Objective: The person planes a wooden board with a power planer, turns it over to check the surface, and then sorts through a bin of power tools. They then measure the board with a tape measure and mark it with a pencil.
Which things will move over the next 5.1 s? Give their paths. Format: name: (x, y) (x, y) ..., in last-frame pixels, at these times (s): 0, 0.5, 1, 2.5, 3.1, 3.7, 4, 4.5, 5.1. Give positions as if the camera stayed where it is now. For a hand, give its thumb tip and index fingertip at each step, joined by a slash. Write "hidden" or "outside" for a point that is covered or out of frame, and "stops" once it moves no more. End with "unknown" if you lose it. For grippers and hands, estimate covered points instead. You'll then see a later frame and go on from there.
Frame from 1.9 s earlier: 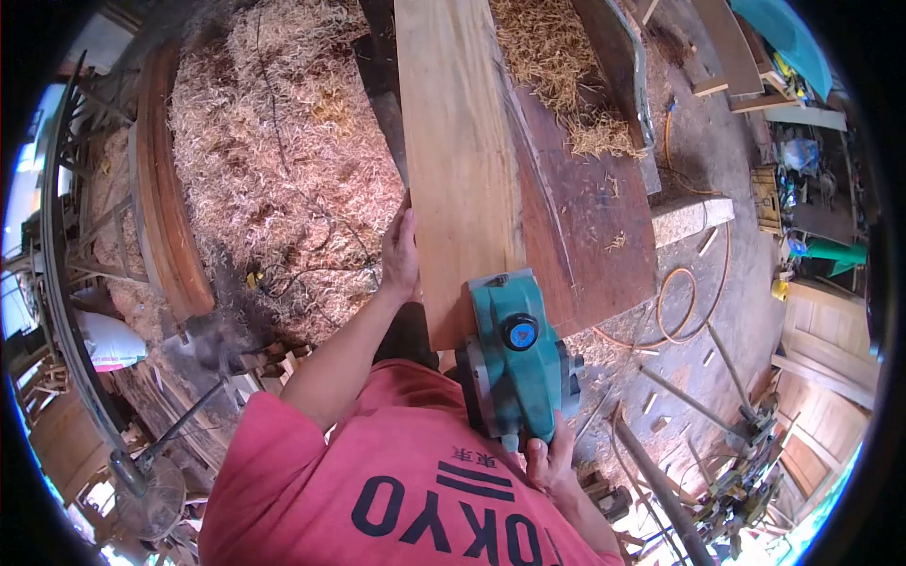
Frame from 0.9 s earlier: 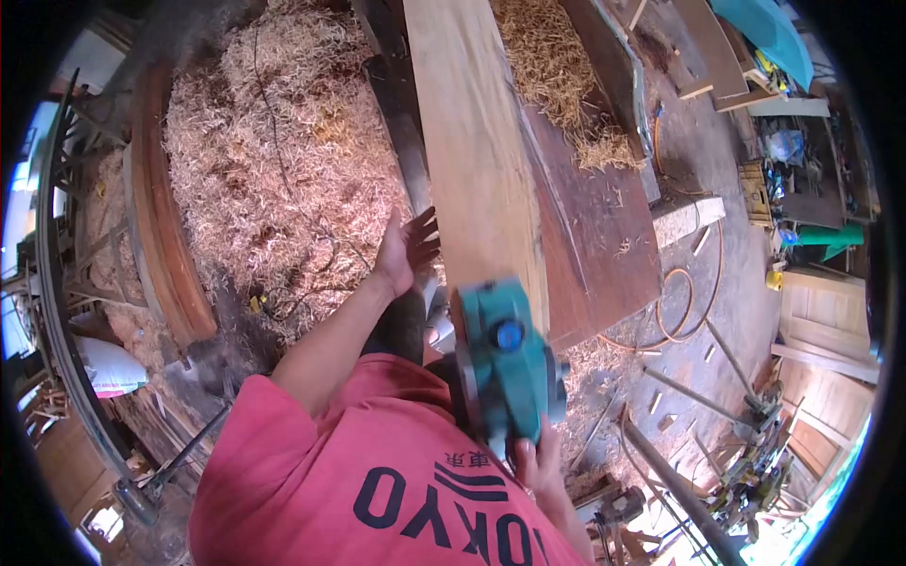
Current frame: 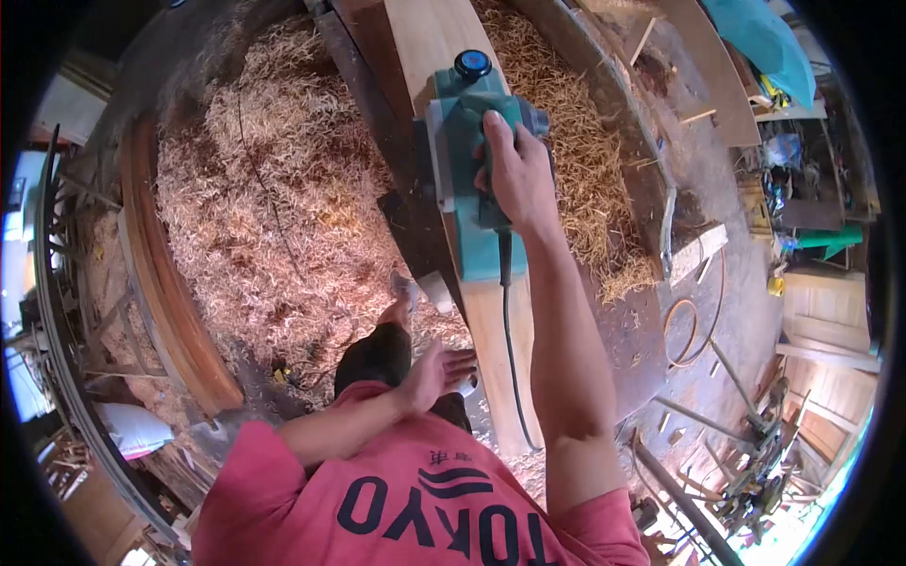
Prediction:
teal electric hand planer: (481, 163) (529, 442) (522, 398) outside (519, 165) (433, 0) (440, 22) (527, 305) (422, 32)
long pale wooden board: (460, 241) (460, 241) (456, 98) (442, 128) (438, 124) (448, 153) (453, 169) (457, 150) (455, 198)
left hand: (440, 337)/(475, 353) (388, 44)/(389, 49) outside (355, 4)/(357, 6) (353, 8)/(356, 12) (353, 9)/(359, 10) (353, 3)/(359, 5) (347, 15)/(352, 27) (332, 19)/(356, 30)
right hand: (491, 123)/(484, 152) (523, 491)/(547, 474) (496, 460)/(521, 443) outside (545, 134)/(540, 158) outside outside (535, 340)/(550, 334) outside

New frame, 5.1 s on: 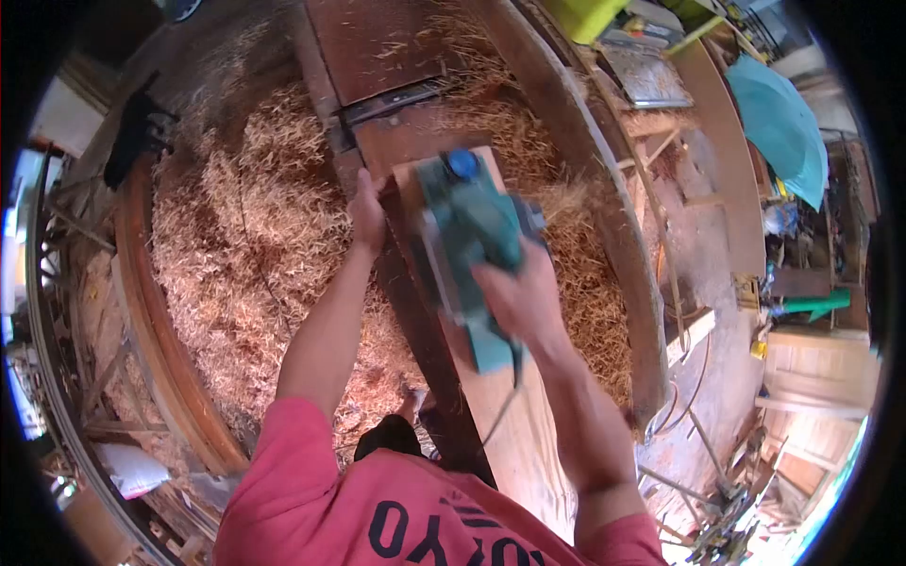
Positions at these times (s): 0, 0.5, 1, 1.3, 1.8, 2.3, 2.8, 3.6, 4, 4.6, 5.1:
teal electric hand planer: (476, 248) (557, 381) outside outside (620, 548) outside stops
long pale wooden board: (474, 354) (438, 329) (483, 363) (483, 363) (483, 363) (505, 348) (488, 337) (565, 429) (566, 422) (593, 434) (538, 382)
left hand: (357, 174)/(383, 178) (389, 167)/(393, 167) (510, 293)/(502, 248) (552, 514)/(570, 485) (494, 556)/(490, 544) (479, 547)/(476, 539) (480, 542)/(480, 526) outside outside outside outside
right hand: (479, 263)/(482, 238) (531, 388)/(525, 383) outside outside (626, 525)/(629, 517) (556, 551)/(581, 541) (511, 559)/(503, 553) outside outside outside outside

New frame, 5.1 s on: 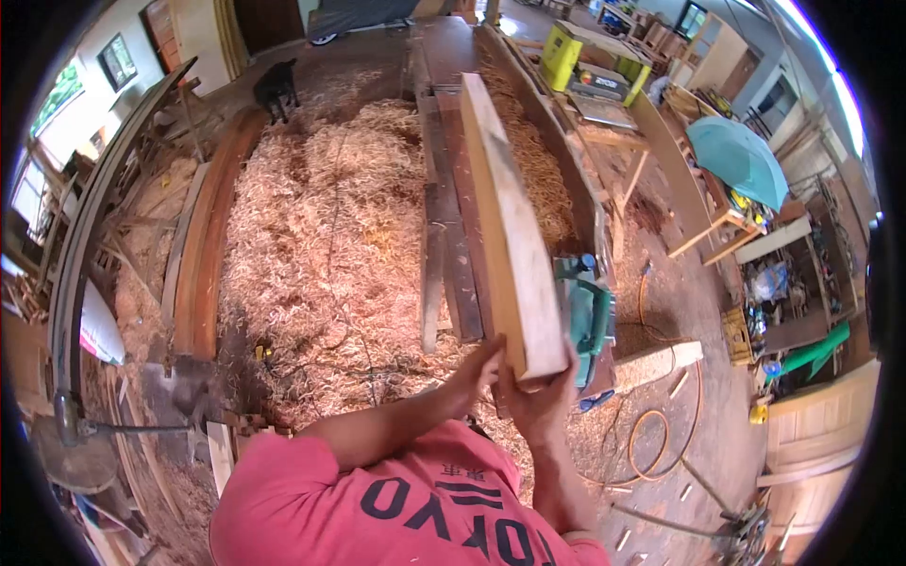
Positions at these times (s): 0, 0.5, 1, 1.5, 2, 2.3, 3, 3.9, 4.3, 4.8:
teal electric hand planer: (583, 314) (583, 314) (583, 320) (581, 428) (542, 383) (527, 240) (551, 395) (542, 259) (545, 381) (513, 185)
long pale wooden board: (507, 226) (493, 256) (492, 263) (489, 280) (490, 270) (482, 216) (483, 272) (470, 221) (483, 280) (455, 283)
left hand: (495, 337)/(522, 338) (538, 357)/(523, 323) (524, 270)/(506, 252) (515, 223)/(504, 214) (488, 234)/(486, 226) (480, 243)/(487, 243) (516, 179)/(507, 140) (497, 166)/(491, 143) (503, 169)/(495, 146) (501, 146)/(498, 147)
right hand: (505, 365)/(563, 335) (531, 416)/(547, 384) (587, 311)/(589, 307) (585, 479)/(595, 462) (548, 429)/(559, 419) (528, 239)/(534, 232) (573, 441)/(564, 443) (550, 264)/(549, 277) (571, 427)/(563, 429) (521, 166)/(521, 177)

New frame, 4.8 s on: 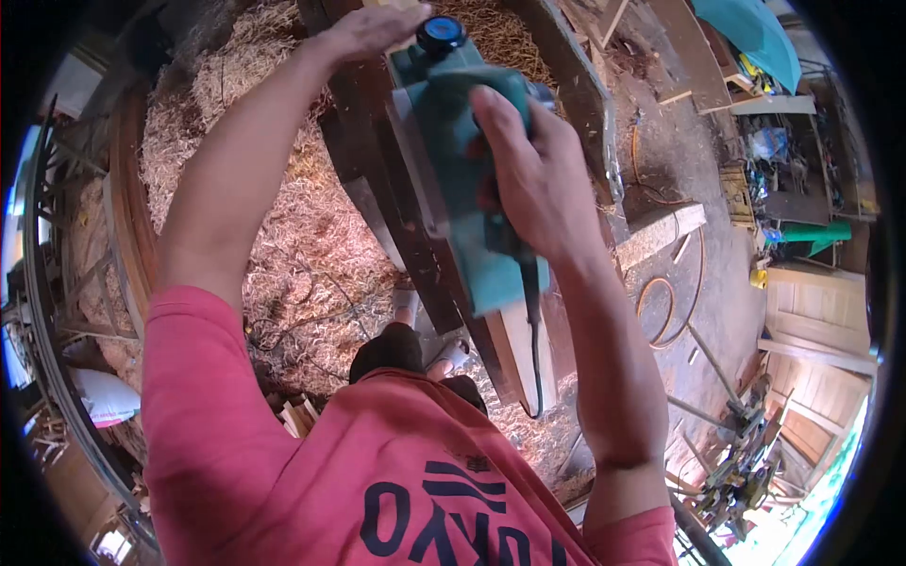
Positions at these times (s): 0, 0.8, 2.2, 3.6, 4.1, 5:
teal electric hand planer: (467, 163) (465, 136) outside outside outside (455, 83)
long pale wooden board: (411, 198) (396, 77) (397, 134) (398, 31) (372, 35) (400, 34)
left hand: (422, 30)/(418, 28) outside/(444, 11) outside outside outside outside
right hand: (480, 122)/(481, 134) (465, 132)/(474, 120) outside/(428, 1) outside/(414, 6) outside (445, 105)/(468, 95)

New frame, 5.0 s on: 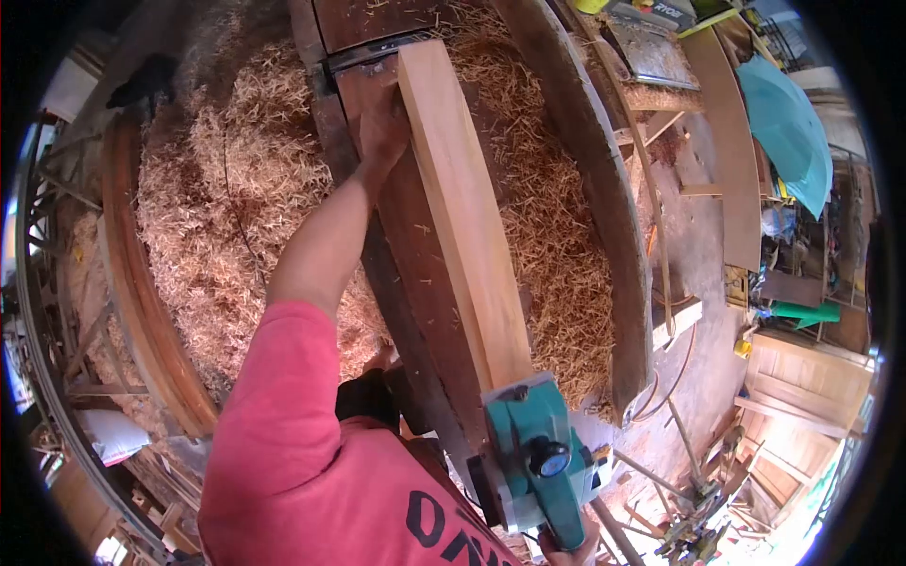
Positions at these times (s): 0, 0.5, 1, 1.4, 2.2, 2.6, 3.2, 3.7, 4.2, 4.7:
teal electric hand planer: (541, 460) (490, 215) (475, 152) (541, 507) (520, 337) (451, 104) (550, 426) outside (589, 507) (592, 541)
long pale wooden board: (474, 269) (422, 227) (488, 336) (471, 288) (449, 209) (455, 302) (462, 249) (521, 455) (526, 504) (518, 497)
left hand: (400, 98)/(401, 82) (400, 95)/(401, 80) (403, 107)/(403, 93) (407, 96)/(404, 84) (407, 95)/(409, 81) (418, 103)/(419, 88) (418, 104)/(417, 88) (441, 370)/(425, 340) (373, 515)/(368, 515) (434, 522)/(431, 513)
right hand: (536, 536)/(550, 520) (496, 293)/(506, 257) (453, 110)/(469, 101) (545, 565)/(553, 556) (522, 442)/(536, 410) (453, 101)/(457, 94) (572, 504)/(558, 469) outside (600, 521)/(599, 510) outside/(542, 546)

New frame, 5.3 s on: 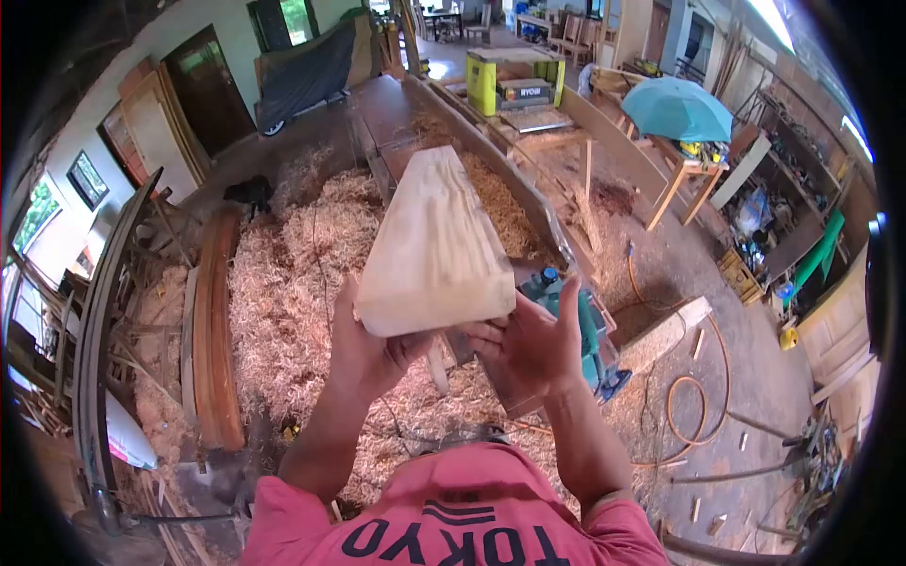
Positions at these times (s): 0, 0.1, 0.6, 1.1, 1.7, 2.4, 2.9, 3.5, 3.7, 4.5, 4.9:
long pale wooden board: (436, 243) (437, 232) (436, 199) (438, 198) (459, 225) (430, 206) (444, 203) (465, 197) (466, 196) (436, 207) (438, 199)
left hand: (346, 274)/(419, 274) (345, 249)/(421, 251) (335, 206)/(418, 211) (337, 206)/(422, 207) (373, 259)/(423, 262) (389, 253)/(438, 234) (424, 264)/(469, 247) (447, 246)/(483, 234) (444, 249)/(481, 237) (382, 221)/(435, 216) (366, 209)/(404, 204)
right hand: (581, 275)/(480, 278) (589, 259)/(481, 261) (602, 237)/(484, 235) (608, 232)/(488, 225) (509, 265)/(500, 245) (484, 175)/(441, 182) (416, 260)/(462, 203) (453, 240)/(492, 199) (451, 242)/(488, 200) (473, 296)/(437, 228) (481, 237)/(514, 182)

